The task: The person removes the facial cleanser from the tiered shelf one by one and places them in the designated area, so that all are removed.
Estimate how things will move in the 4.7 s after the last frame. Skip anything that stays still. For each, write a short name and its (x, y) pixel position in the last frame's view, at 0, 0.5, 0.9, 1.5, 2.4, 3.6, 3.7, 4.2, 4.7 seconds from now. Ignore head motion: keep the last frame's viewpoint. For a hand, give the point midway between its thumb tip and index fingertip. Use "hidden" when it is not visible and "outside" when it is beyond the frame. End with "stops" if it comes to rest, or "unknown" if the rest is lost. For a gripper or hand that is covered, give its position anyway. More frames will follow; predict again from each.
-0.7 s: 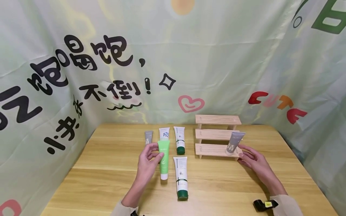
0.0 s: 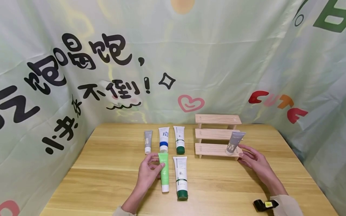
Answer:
left hand: (165, 160) (166, 163) (164, 163) (167, 158) (199, 148) (235, 137) (236, 137) (238, 138) (234, 136)

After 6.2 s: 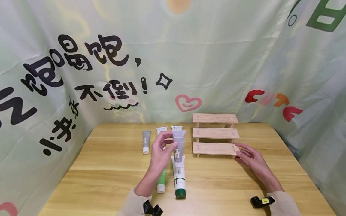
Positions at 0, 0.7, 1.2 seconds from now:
large gray cleanser tube: (178, 148) (151, 164) (145, 174)
left hand: (178, 140) (150, 154) (145, 162)

